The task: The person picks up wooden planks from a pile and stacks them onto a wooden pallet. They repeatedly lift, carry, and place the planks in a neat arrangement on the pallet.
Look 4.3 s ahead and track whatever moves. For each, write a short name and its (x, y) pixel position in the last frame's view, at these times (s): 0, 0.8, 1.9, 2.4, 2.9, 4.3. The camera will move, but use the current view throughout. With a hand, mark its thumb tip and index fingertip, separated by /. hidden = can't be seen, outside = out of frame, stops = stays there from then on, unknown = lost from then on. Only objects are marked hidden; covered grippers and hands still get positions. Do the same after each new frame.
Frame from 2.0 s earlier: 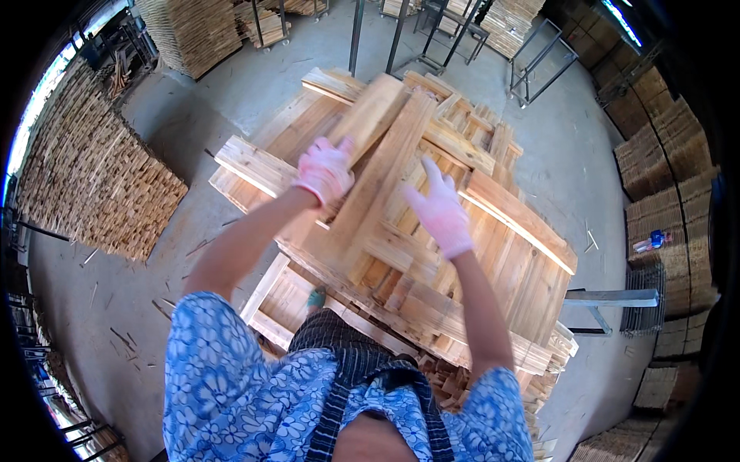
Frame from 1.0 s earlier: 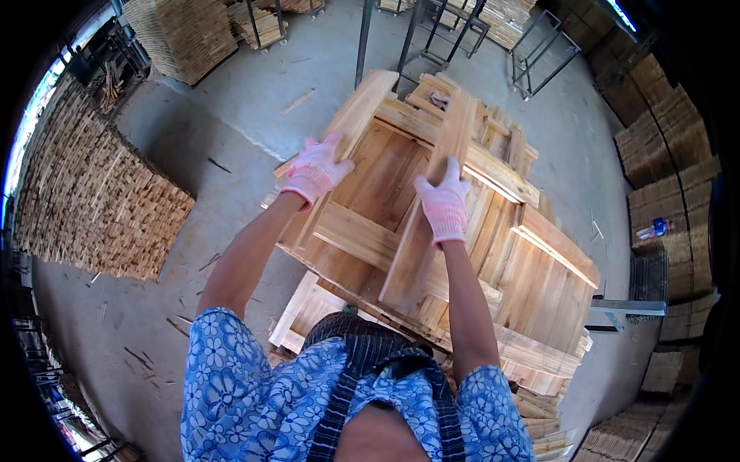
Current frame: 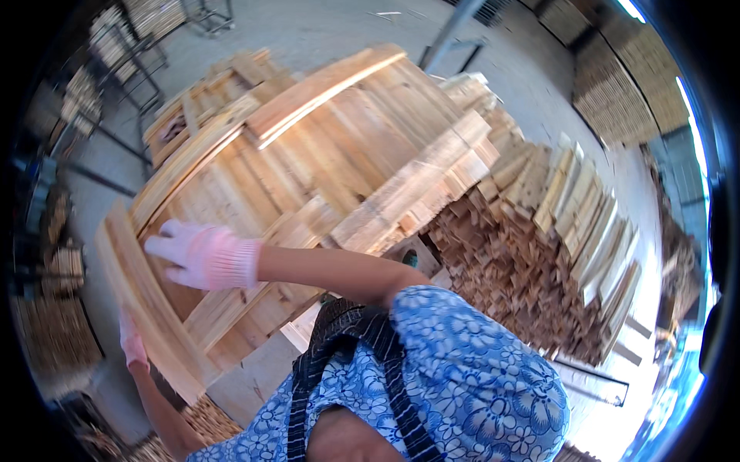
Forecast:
wide tan plank: (135, 306) hidden hidden hidden (220, 224) (220, 224)
long brown plank: (156, 295) hidden hidden hidden (274, 188) (274, 188)
bundle of yellowish planks: hidden (553, 197) (545, 199) (538, 206) (551, 182) hidden
left hand: (116, 311)/(106, 297) (538, 209)/(526, 195) (530, 226)/(502, 214) (525, 233)/(498, 218) (541, 223)/(516, 202) (268, 185)/(228, 163)
right hand: (179, 272)/(164, 242) (571, 218)/(588, 225) (535, 219)/(551, 221) (530, 230)/(534, 236) (567, 207)/(548, 202) (352, 141)/(359, 109)

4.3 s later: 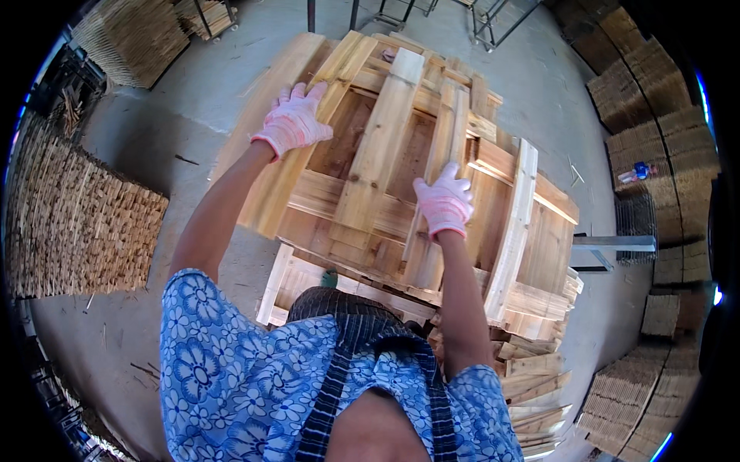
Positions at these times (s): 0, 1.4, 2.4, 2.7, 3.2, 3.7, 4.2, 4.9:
yellow plank: (306, 133) (295, 116) stops
tan knotty plank: (439, 179) (391, 161) (344, 148) (344, 148) hidden hidden hidden hidden
narrow whitish plank: (515, 225) (515, 225) (378, 163) (400, 169) hidden hidden hidden hidden
bundle of wide knotty planks: hidden hidden hidden hidden (542, 379) (536, 369) (539, 363) (519, 361)
left hand: (324, 135)/(320, 87) (280, 84)/(265, 85) (246, 102)/(257, 88) (258, 66)/(256, 52) (503, 365)/(507, 351) (503, 357)/(492, 340) (512, 368)/(494, 354) (482, 358)/(477, 342)
right hand: (422, 183)/(456, 169) (391, 134)/(413, 144) (371, 145)/(388, 137) (384, 150)/(395, 136) (536, 408)/(544, 414) (516, 400)/(525, 412) (524, 371)/(530, 376) (492, 389)/(501, 393)

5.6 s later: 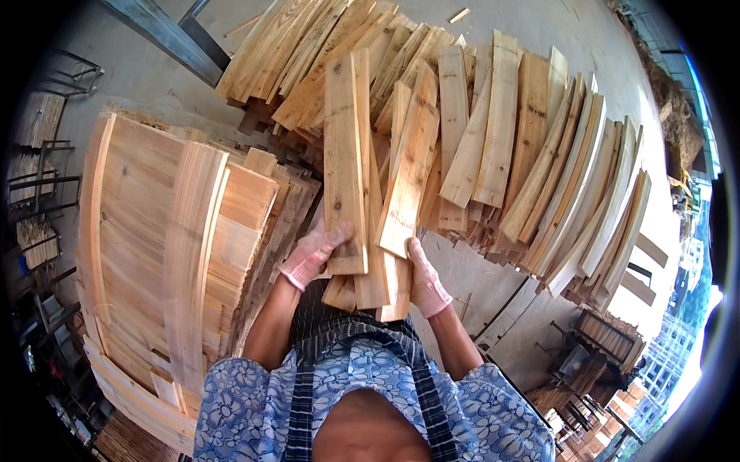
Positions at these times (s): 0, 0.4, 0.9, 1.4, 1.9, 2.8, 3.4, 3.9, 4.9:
bundle of wide knotty planks: (372, 185) (376, 168) (223, 122) (163, 182) (190, 159) hidden hidden hidden hidden
wide knotty plank: hidden hidden hidden (140, 267) (176, 376) (146, 354) (156, 338) stops
reddish knotty plank: hidden hidden hidden hidden hidden (156, 286) (146, 329) stops
bunch of narrow golden planks: hidden hidden hidden hidden hidden (152, 221) (147, 209) (193, 148) (166, 177)
left hand: (352, 225)/(345, 206) (377, 255)/(354, 212) (310, 289)/(262, 212) (179, 290)/(159, 288) (185, 371)/(166, 374) (173, 365)/(154, 367) (140, 334)/(130, 332) (162, 206)/(139, 223) (152, 279)/(135, 282)
right hand: (418, 231)/(394, 229) (423, 195)/(397, 192) (338, 137)/(333, 110) (158, 204)/(128, 163) (151, 203)/(123, 181) (158, 309)/(136, 279) (143, 205)/(126, 167) (164, 123)/(183, 91) (128, 232)/(121, 181)

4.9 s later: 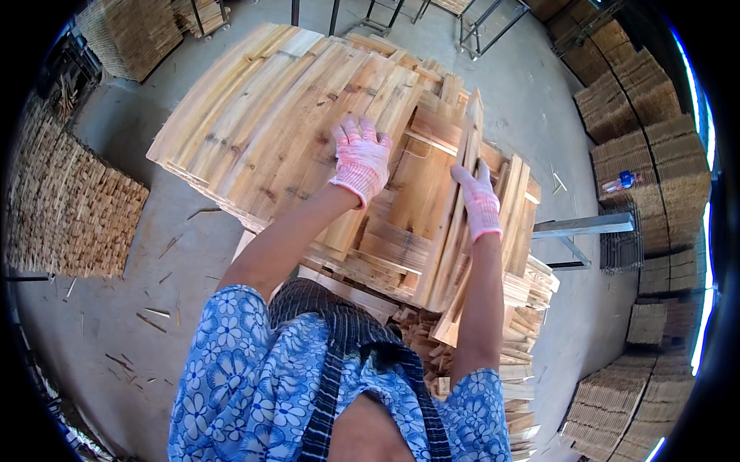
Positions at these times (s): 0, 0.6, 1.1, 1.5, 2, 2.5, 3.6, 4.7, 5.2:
bunch of narrow golden planks: (497, 237) (497, 237) (497, 237) (497, 237) (460, 231) (418, 180) (377, 121) (152, 113) (166, 242)
bunch of narrow pale planks: hidden hidden hidden hidden (508, 389) (490, 376) (495, 373) (467, 206) (320, 115)
left hand: (382, 163)/(380, 137) (194, 100)/(196, 89) (192, 107)/(192, 97) (256, 58)/(256, 40) (464, 191)/(452, 178) (416, 130)/(393, 105) (378, 94)/(366, 49) (161, 95)/(169, 75) (158, 213)/(149, 212)
right hand: (451, 170)/(478, 163) (401, 148)/(439, 141) (397, 151)/(425, 139) (375, 146)/(402, 135) (498, 345)/(509, 348) (476, 374)/(486, 392) (498, 381)/(492, 375) (455, 214)/(490, 185) (359, 151)/(354, 100)

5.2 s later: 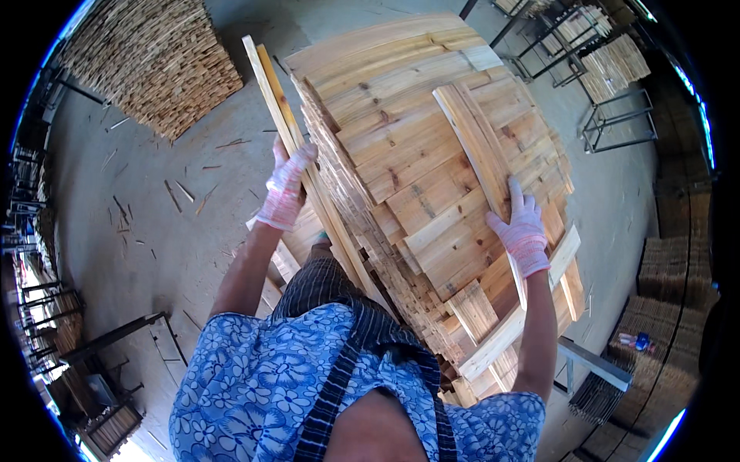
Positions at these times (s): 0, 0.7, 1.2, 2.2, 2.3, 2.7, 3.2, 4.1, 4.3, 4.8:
bunch of narrow golden planks: (310, 179) (319, 197) (301, 205) (344, 180) (345, 180) (343, 217) (353, 206) (384, 138) (404, 168) (410, 213)
bunch of narrow pale planks: (486, 173) (535, 79) (513, 73) (492, 71) (495, 76) (491, 90) stops
flat whitish plank: (523, 306) (523, 306) (523, 306) (523, 306) (523, 306) (523, 306) (523, 306) (523, 306) (523, 306) (510, 271)
left hand: (310, 145)/(293, 132) (334, 197)/(315, 190) (325, 214)/(323, 214) (347, 154)/(313, 149) (346, 150)/(316, 144) (339, 176)/(325, 177) (344, 172)/(329, 164) (366, 45)/(385, 32) (313, 30)/(327, 21) (334, 36)/(345, 23)
right hand: (491, 220)/(513, 180) (530, 87)/(544, 66) (507, 76)/(514, 62) (481, 62)/(494, 41) (484, 64)/(497, 40) (525, 208)/(548, 192) (468, 256)/(495, 208) (440, 219)/(456, 179) (515, 255)/(548, 240) (511, 248)/(514, 243)

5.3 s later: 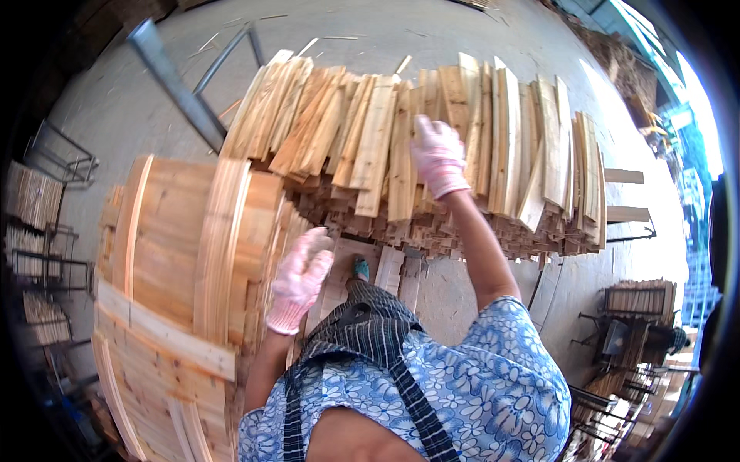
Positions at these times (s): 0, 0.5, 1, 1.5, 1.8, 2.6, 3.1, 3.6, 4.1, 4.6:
bundle of mixed planks: (428, 144) (483, 145) (462, 171) (446, 176) (429, 152) (184, 207) (180, 220) (177, 221) (174, 227) (189, 191)
thin tan plank: hidden hidden hidden hidden hidden (158, 278) (152, 431) (166, 409) (163, 417) (163, 417)
short pale plank: hidden hidden hidden hidden hidden hidden hidden hidden (160, 255) (183, 240)
left hand: (327, 259)/(321, 234) (454, 191)/(458, 195) (406, 221)/(412, 218) (411, 204)/(418, 206) (406, 213)/(383, 177) (190, 275)/(169, 287) (188, 431)/(165, 437) (167, 401)/(141, 407) (145, 264)/(143, 258) (191, 220)/(160, 233)
right hand: (416, 146)/(424, 127) (486, 159)/(515, 151) (496, 191)/(482, 195) (469, 188)/(453, 191) (453, 174)/(436, 169) (177, 202)/(176, 164) (167, 221)/(155, 181) (159, 299)/(146, 265) (171, 234)/(164, 191) (183, 204)/(172, 168)

